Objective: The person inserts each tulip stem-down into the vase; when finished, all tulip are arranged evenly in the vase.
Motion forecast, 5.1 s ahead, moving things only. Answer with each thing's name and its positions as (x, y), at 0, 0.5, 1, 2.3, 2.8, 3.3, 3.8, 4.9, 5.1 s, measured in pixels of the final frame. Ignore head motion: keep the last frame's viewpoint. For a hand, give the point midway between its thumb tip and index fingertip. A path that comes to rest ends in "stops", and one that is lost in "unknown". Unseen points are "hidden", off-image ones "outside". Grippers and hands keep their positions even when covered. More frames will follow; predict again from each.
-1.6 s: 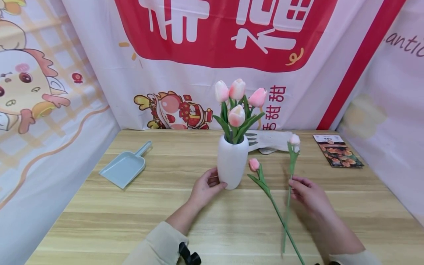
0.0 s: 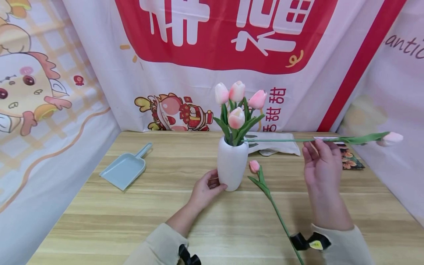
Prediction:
pale pink tulip: (329, 140) (331, 121) (301, 113) (247, 125) stops
right hand: (316, 137) (302, 125) (270, 125) (239, 137) (251, 140) (265, 164) (270, 186) (268, 204) (269, 202)

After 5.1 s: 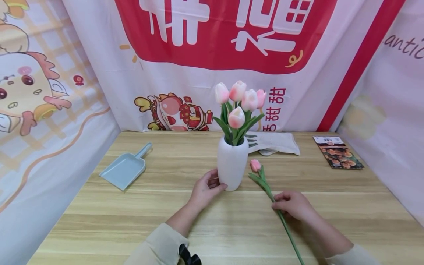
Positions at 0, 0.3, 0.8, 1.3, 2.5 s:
deeper pink tulip: (274, 203) (277, 196) (283, 179) (304, 161) hidden
right hand: (269, 202) (271, 194) (280, 176) (298, 158) unknown

